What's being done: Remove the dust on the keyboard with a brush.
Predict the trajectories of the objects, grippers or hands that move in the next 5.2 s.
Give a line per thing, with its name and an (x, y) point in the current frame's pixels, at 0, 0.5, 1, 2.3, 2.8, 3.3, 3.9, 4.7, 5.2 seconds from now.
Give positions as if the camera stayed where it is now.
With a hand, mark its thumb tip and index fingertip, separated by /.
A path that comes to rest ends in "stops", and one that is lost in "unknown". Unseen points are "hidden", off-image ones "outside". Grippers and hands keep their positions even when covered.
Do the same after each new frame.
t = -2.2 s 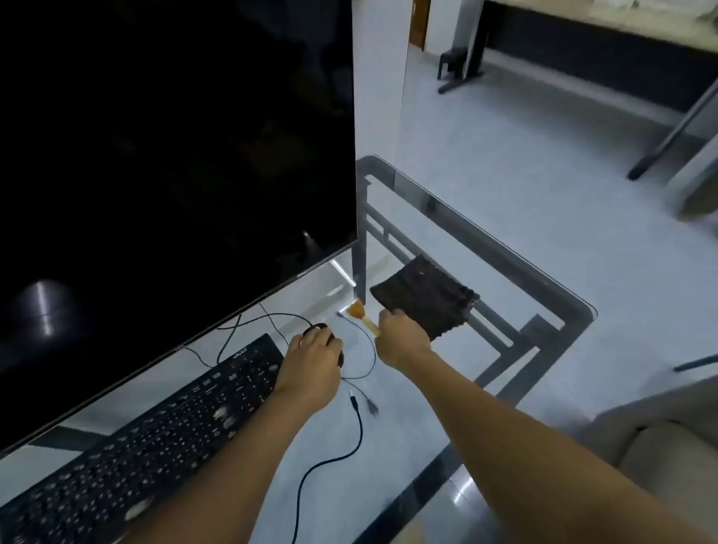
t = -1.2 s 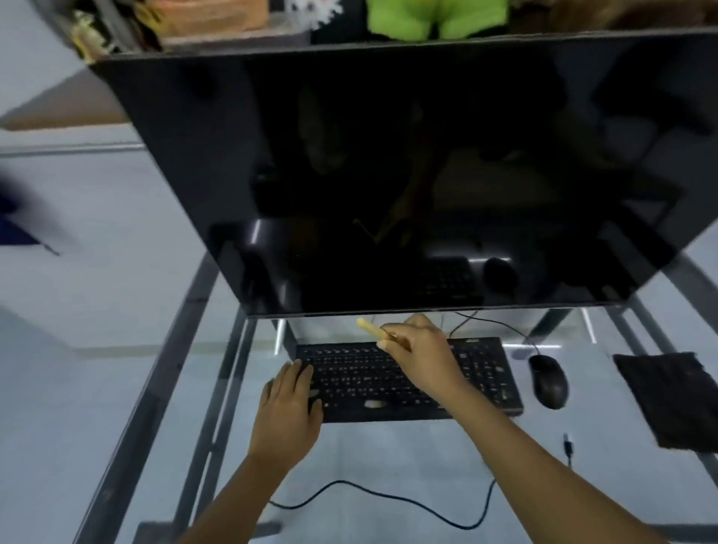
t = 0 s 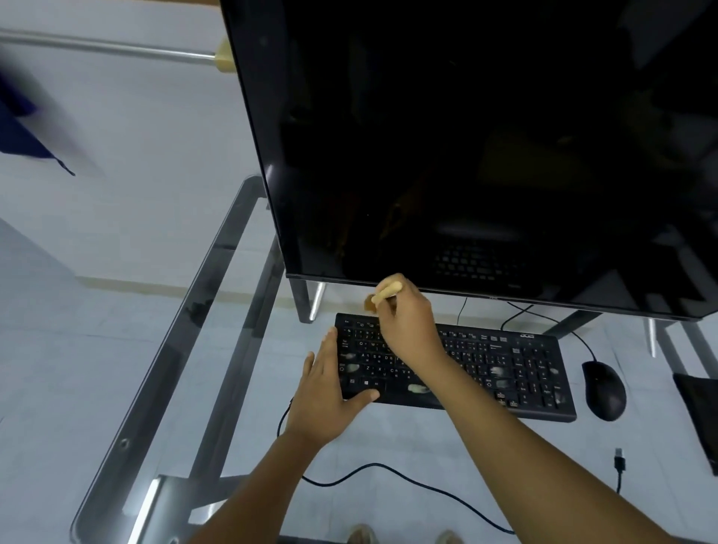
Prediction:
yellow-handled dusting brush: (383, 295) (415, 312) (401, 338) (381, 309) (393, 322) (433, 331) (466, 317) (484, 372) (510, 324)
left hand: (380, 388)/(336, 324) (380, 390)/(339, 328) (382, 393)/(338, 330) (391, 392)/(341, 328) (390, 391)/(339, 327) (428, 393)/(400, 329) (435, 395)/(404, 329) (441, 378)/(421, 344) (470, 386)/(452, 344)
right hand: (379, 298)/(377, 299) (414, 313)/(411, 310) (401, 337)/(398, 334) (388, 304)/(387, 305) (402, 315)/(399, 313) (441, 323)/(437, 322) (468, 318)/(465, 316) (482, 364)/(485, 362) (513, 321)/(510, 322)

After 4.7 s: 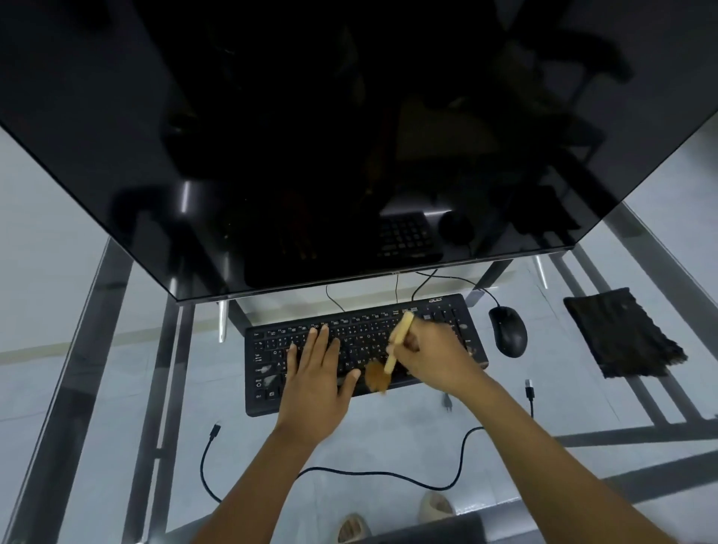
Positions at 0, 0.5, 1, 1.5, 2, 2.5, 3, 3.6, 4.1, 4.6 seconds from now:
yellow-handled dusting brush: (394, 350) (409, 297) (420, 324) (451, 295) (463, 310) (468, 317) (473, 284) (404, 294) (341, 303) (321, 324)
left hand: (355, 367)/(337, 336) (387, 366)/(366, 329) (379, 362)/(370, 325) (414, 363)/(392, 330) (418, 359)/(396, 328) (408, 354)/(390, 323) (413, 360)/(396, 325) (308, 363)/(290, 342) (292, 389)/(250, 360) (271, 394)/(235, 367)
right hand: (391, 342)/(393, 339) (411, 294)/(408, 296) (423, 317)/(422, 318) (457, 289)/(456, 291) (470, 303)/(467, 304) (470, 307)/(469, 310) (473, 281)/(470, 282) (403, 288)/(403, 293) (336, 302)/(336, 305) (316, 312)/(321, 314)

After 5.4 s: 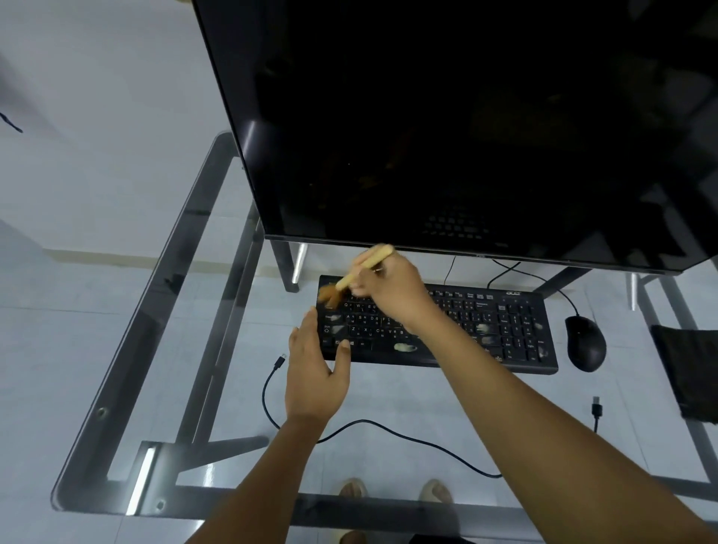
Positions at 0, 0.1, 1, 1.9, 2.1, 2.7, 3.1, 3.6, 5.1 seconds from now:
yellow-handled dusting brush: (353, 275) (363, 272) (408, 291) (448, 289) (460, 277) (483, 300) (483, 317) (498, 298) (549, 274)
left hand: (343, 342)/(315, 308) (343, 344)/(314, 308) (371, 354)/(318, 310) (394, 357)/(387, 326) (395, 358)/(388, 326) (395, 359)/(387, 328) (396, 358)/(388, 328) (460, 360)/(446, 327) (419, 341)/(399, 307)
right hand: (362, 266)/(359, 265) (364, 266)/(361, 264) (415, 286)/(409, 285) (454, 277)/(452, 279) (464, 276)/(460, 273) (483, 290)/(482, 293) (482, 303)/(482, 304) (509, 291)/(508, 291) (550, 268)/(543, 273)

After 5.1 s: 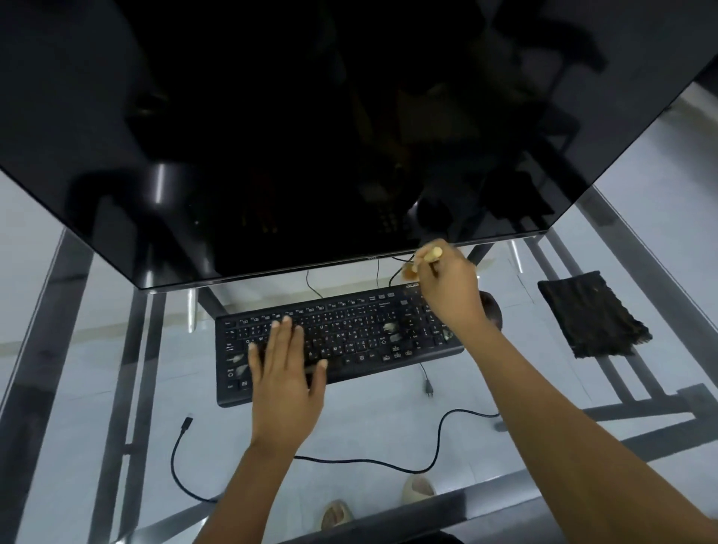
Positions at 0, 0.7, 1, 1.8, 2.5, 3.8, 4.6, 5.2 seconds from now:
yellow-handled dusting brush: (423, 262) (331, 284) (302, 307) (232, 288) (230, 309) (304, 297) (331, 298) (288, 329)
left hand: (321, 358)/(298, 328) (300, 392)/(292, 361) (300, 393)/(292, 361) (262, 385)/(197, 347) (264, 384)/(192, 346) (265, 385)/(201, 346) stops
right hand: (422, 257)/(418, 262) (328, 276)/(329, 278) (304, 288)/(306, 290) (228, 289)/(227, 290) (230, 303)/(231, 304) (303, 288)/(308, 293) (332, 287)/(331, 291) (286, 311)/(290, 314)

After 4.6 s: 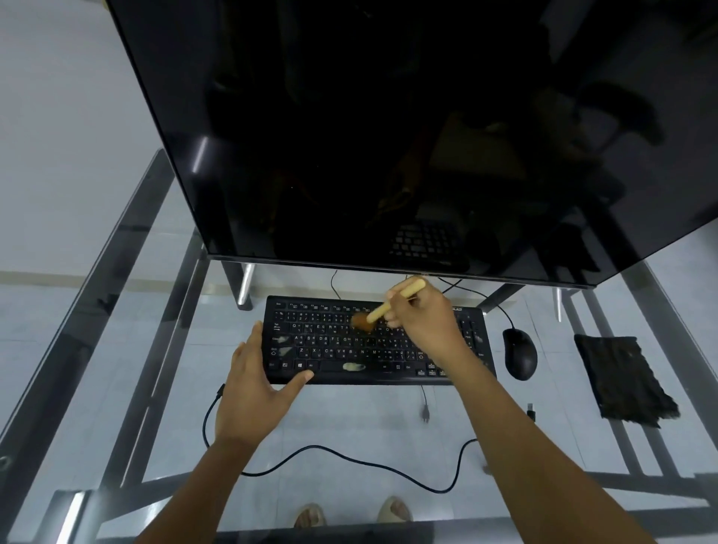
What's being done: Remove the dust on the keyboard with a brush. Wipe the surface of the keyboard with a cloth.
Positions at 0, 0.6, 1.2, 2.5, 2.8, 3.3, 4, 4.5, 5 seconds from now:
yellow-handled dusting brush: (388, 305) (345, 324) (292, 348) (402, 337) (412, 328) (421, 302) (553, 342) (555, 357) (557, 370)
left hand: (310, 373)/(257, 321) (311, 376)/(257, 321) (310, 391)/(251, 321) (351, 391)/(332, 351) (353, 386)/(333, 348) (365, 359)/(343, 333) (496, 343)/(472, 316) (587, 354)/(569, 326) (613, 361)/(581, 344)
right hand: (392, 294)/(390, 298) (347, 307)/(349, 311) (289, 332)/(289, 339) (405, 318)/(402, 323) (416, 312)/(412, 317) (431, 295)/(426, 298) (567, 356)/(560, 353) (560, 371)/(560, 369) (637, 367)/(651, 367)

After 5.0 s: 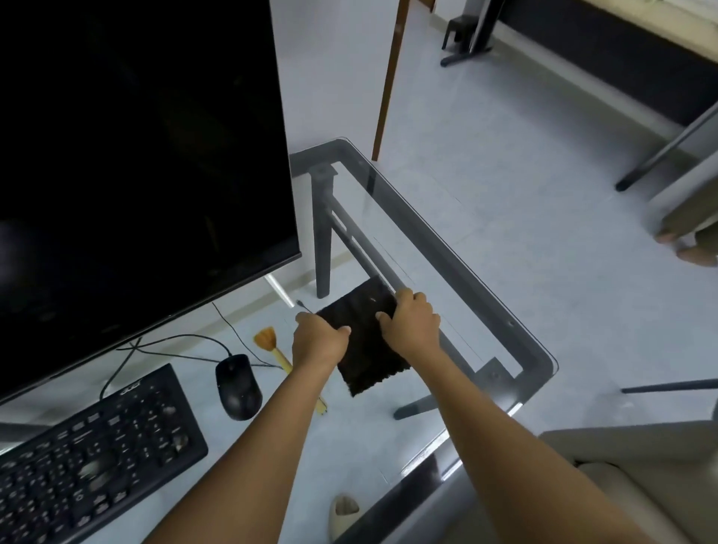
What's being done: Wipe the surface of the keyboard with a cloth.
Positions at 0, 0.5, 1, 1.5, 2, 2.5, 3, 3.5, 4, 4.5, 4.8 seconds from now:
black cleaning cloth: (366, 335) (301, 343) outside outside outside outside outside outside outside outside outside
left hand: (345, 325)/(315, 322) (269, 328)/(259, 328) outside outside outside outside outside outside outside outside outside
right hand: (379, 309)/(397, 297) (324, 318)/(334, 312) (1, 500)/(10, 480) outside outside outside outside outside outside outside outside

